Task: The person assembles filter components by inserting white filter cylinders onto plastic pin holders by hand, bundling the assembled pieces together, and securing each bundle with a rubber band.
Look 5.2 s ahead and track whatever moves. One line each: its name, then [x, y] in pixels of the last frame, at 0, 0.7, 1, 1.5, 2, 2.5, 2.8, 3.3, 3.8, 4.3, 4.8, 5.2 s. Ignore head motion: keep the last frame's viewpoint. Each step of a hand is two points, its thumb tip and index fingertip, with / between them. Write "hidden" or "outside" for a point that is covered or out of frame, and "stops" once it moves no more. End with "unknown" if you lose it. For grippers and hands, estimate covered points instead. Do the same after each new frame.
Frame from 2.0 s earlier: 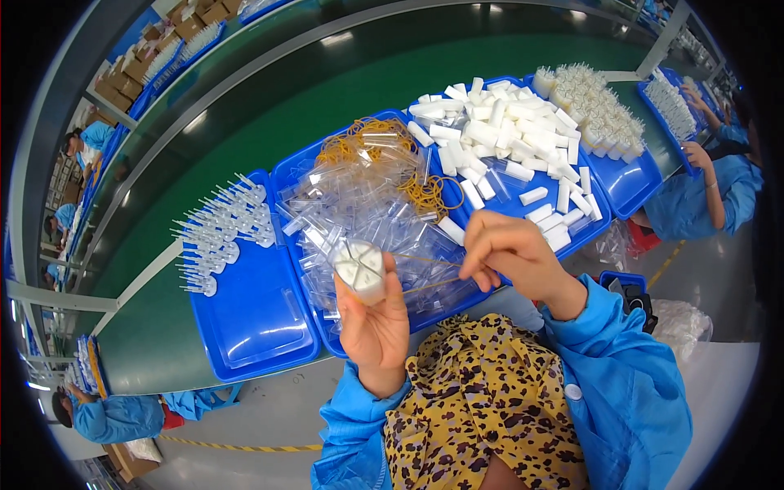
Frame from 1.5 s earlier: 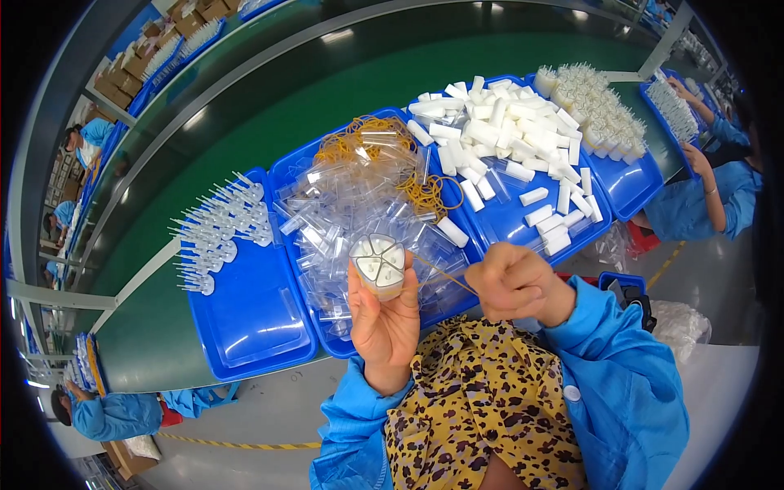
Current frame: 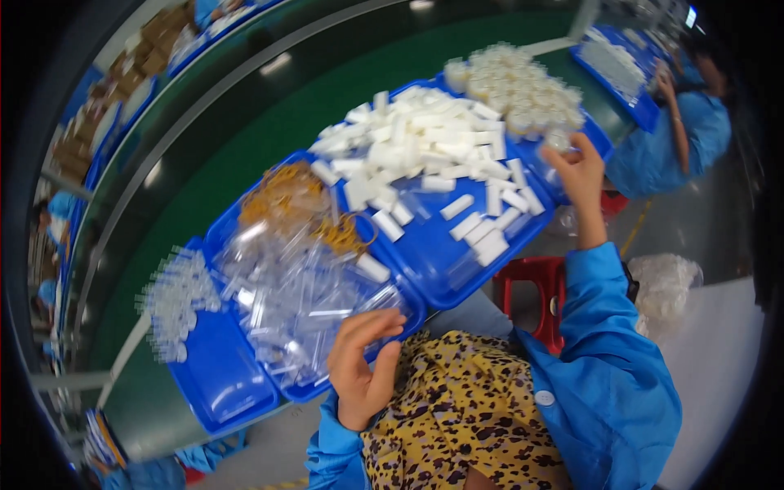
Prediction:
banded bundle of sleeved white filters: [559, 143] [529, 143] stops
white plastic pin holder: hidden hidden hidden [167, 339] [355, 332] [362, 314] [359, 311] [378, 311] [368, 311] [357, 304] stops
white filter piece: hidden hidden hidden [446, 197] [417, 262] [399, 293] [389, 285] [386, 314] [378, 321] [375, 312] [378, 311] [373, 303]
white filter piece: hidden hidden hidden hidden hidden hidden hidden hidden [464, 206] [453, 207] [446, 204] [408, 278]
left hand: [391, 344]/[371, 308] [198, 345]/[194, 341] [188, 325]/[181, 323] [171, 345]/[171, 339] [347, 352]/[347, 333] [366, 335]/[362, 316] [373, 331]/[366, 304] [398, 333]/[366, 313] [378, 332]/[363, 322] [358, 327]/[359, 316] [363, 326]/[360, 316] [364, 323]/[362, 311]
right hand: [545, 155]/[562, 140] [420, 218]/[420, 204] [450, 201]/[441, 185] [443, 200]/[442, 188] [426, 242]/[409, 244] [398, 267]/[408, 259] [396, 273]/[400, 260] [396, 299]/[394, 290] [467, 215]/[459, 202] [460, 199]/[455, 190] [449, 213]/[434, 194] [417, 265]/[419, 249]

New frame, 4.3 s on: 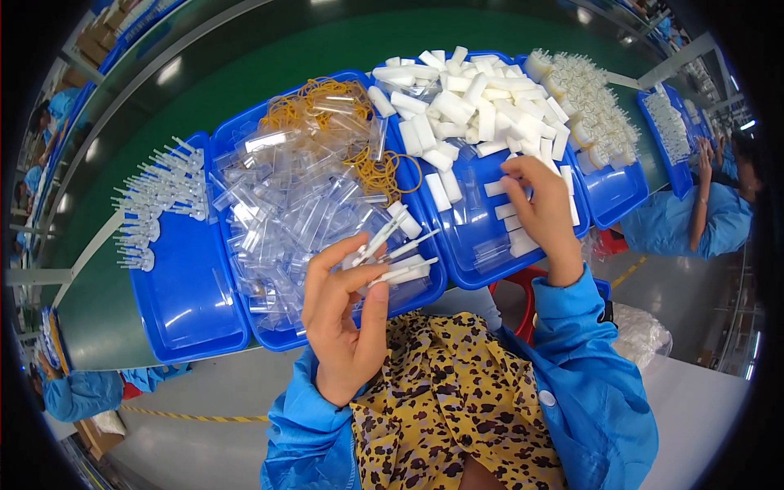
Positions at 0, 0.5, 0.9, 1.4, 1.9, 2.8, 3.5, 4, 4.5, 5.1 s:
white plastic pin holder: [387, 255] [387, 254] [387, 252] [384, 250] [391, 246] [418, 267] [398, 256] [405, 257] [415, 261] [411, 258]
white filter piece: [502, 187] [504, 181] [455, 244] [457, 236] [422, 253] [428, 284] hidden hidden hidden hidden
white filter piece: hidden hidden [516, 169] [516, 169] [516, 169] [517, 174] [447, 264] [450, 257] [429, 265] hidden
left hand: [381, 282]/[385, 270] [384, 283]/[385, 270] [387, 279]/[390, 266] [386, 279]/[383, 265] [392, 273]/[391, 253] [401, 291]/[408, 271] [392, 276]/[390, 269] [396, 280]/[400, 262] [421, 295]/[398, 261] [401, 285]/[393, 272]
right hand: [511, 183]/[511, 172] [502, 192]/[495, 167] [472, 234]/[476, 216] [477, 220]/[479, 212] [445, 254]/[447, 232] [520, 180]/[519, 167] [468, 255]/[482, 233] [459, 251]/[477, 235] [443, 274]/[439, 247] [514, 190]/[516, 179]

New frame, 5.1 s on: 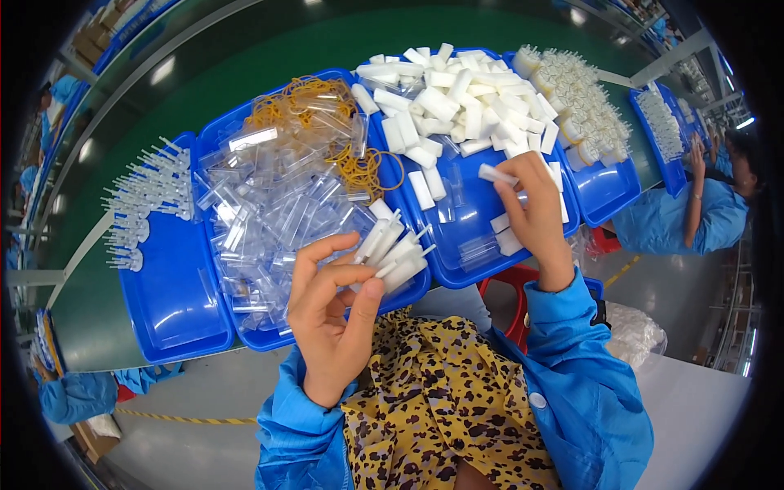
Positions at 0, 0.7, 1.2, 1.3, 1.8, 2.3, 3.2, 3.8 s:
white plastic pin holder: [391, 256] [383, 253] [377, 255] [376, 253] [381, 251] [384, 251] [408, 254] [407, 254]
white filter piece: [497, 176] [440, 245] [424, 243] [423, 245] [429, 237] [430, 231] [423, 246] hidden
left hand: [381, 284]/[373, 270] [387, 283]/[379, 276] [379, 276]/[373, 266] [381, 277]/[375, 267] [381, 271]/[381, 262] [383, 273]/[383, 264] [400, 287]/[393, 265] [393, 288]/[393, 251]
right hand: [500, 186]/[502, 175] [465, 238]/[463, 214] [444, 242]/[444, 225] [446, 242]/[445, 226] [450, 229]/[449, 216] [443, 233]/[447, 218] [443, 240]/[441, 221] [493, 189]/[500, 171]

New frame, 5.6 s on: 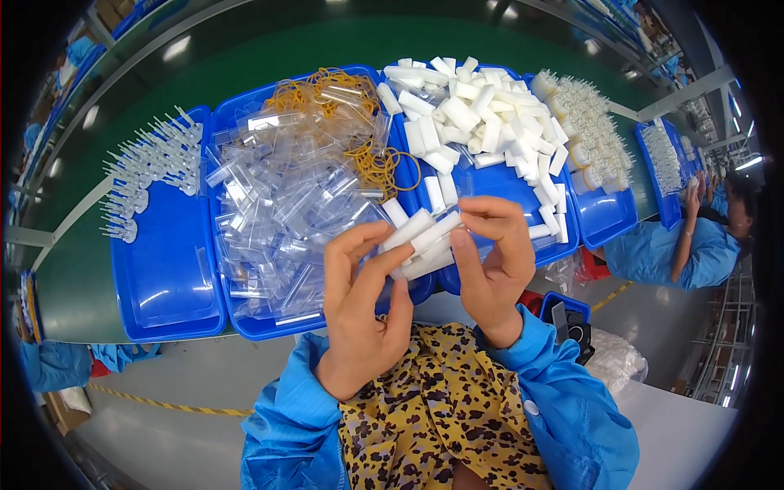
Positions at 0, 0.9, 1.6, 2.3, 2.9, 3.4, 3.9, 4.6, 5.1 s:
white plastic pin holder: [419, 246] [399, 249] [380, 291] [293, 275] [311, 272] [335, 260] [336, 266] [340, 276] [339, 282]
clear plastic sleeve: hidden hidden hidden [370, 217] [433, 210] [391, 306] [379, 313] [406, 272] [390, 275]
left hand: [398, 273]/[406, 251] [406, 287]/[365, 211] [394, 328]/[372, 258] [274, 314]/[261, 238] [325, 306]/[307, 275] [338, 295]/[327, 255] [351, 297]/[334, 267] [362, 300]/[341, 275] [364, 304]/[361, 279]
right hand: [451, 238]/[464, 221] [424, 283]/[426, 223] [397, 321]/[383, 259] [385, 212]/[386, 191] [457, 202]/[442, 185] [397, 282]/[378, 252] [391, 292]/[367, 274] [417, 276]/[419, 247] [410, 277]/[418, 249]

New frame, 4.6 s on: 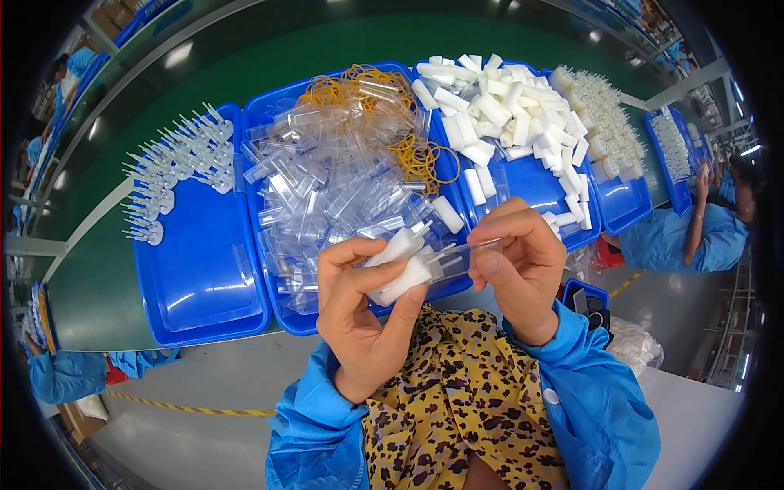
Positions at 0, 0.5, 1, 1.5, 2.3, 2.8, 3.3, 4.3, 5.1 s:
white plastic pin holder: [399, 265] [398, 270] [412, 259] [416, 254] [414, 257] [396, 251] [348, 255] [364, 245] [383, 257]
clear plastic sleeve: [466, 257] [449, 261] [454, 222] [422, 246] [417, 255] [402, 253] hidden hidden hidden
left hand: [421, 287]/[402, 263] [421, 291]/[421, 266] [421, 289]/[400, 257] [431, 285]/[389, 256] [435, 291]/[384, 264] [418, 284]/[369, 242] [351, 283]/[323, 243] [366, 277]/[349, 261] [393, 287]/[382, 278]
right hand: [476, 260]/[477, 233] [467, 263]/[475, 235] [463, 224]/[468, 176] [403, 295]/[444, 182] [432, 262]/[442, 221] [416, 267]/[434, 194] [446, 222]/[441, 206] [511, 171]/[500, 170] [510, 181]/[475, 171]

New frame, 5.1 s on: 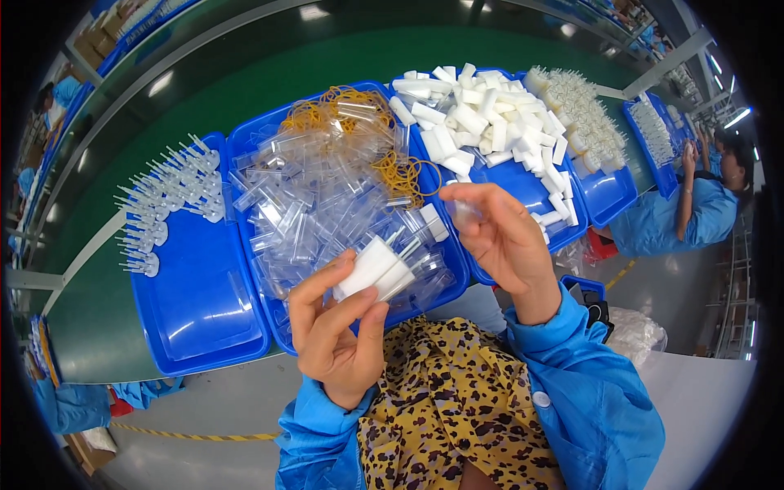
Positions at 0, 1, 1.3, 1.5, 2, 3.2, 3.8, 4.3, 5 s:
white plastic pin holder: [374, 273] [382, 279] [386, 275] [389, 276] [390, 284] [398, 263] [370, 260] [322, 269] [346, 277]
clear plastic sleeve: [466, 211] [462, 258] [455, 254] [447, 258] [433, 271] [401, 261] [375, 262] hidden hidden
clear plastic sleeve: hidden hidden hidden hidden hidden hidden hidden [376, 202] [462, 196]
left hand: [385, 302]/[374, 293] [391, 296]/[375, 273] [392, 294]/[381, 267] [397, 292]/[386, 265] [399, 296]/[403, 269] [411, 287]/[380, 248] [374, 281]/[351, 253] [316, 292]/[307, 272] [354, 307]/[335, 286]
right hand: [490, 188]/[456, 181] [471, 248]/[456, 223] [460, 252]/[459, 223] [449, 264]/[449, 233] [442, 274]/[445, 241] [402, 290]/[415, 224] [434, 224]/[433, 170] [388, 207]/[384, 190] [481, 201]/[483, 182]

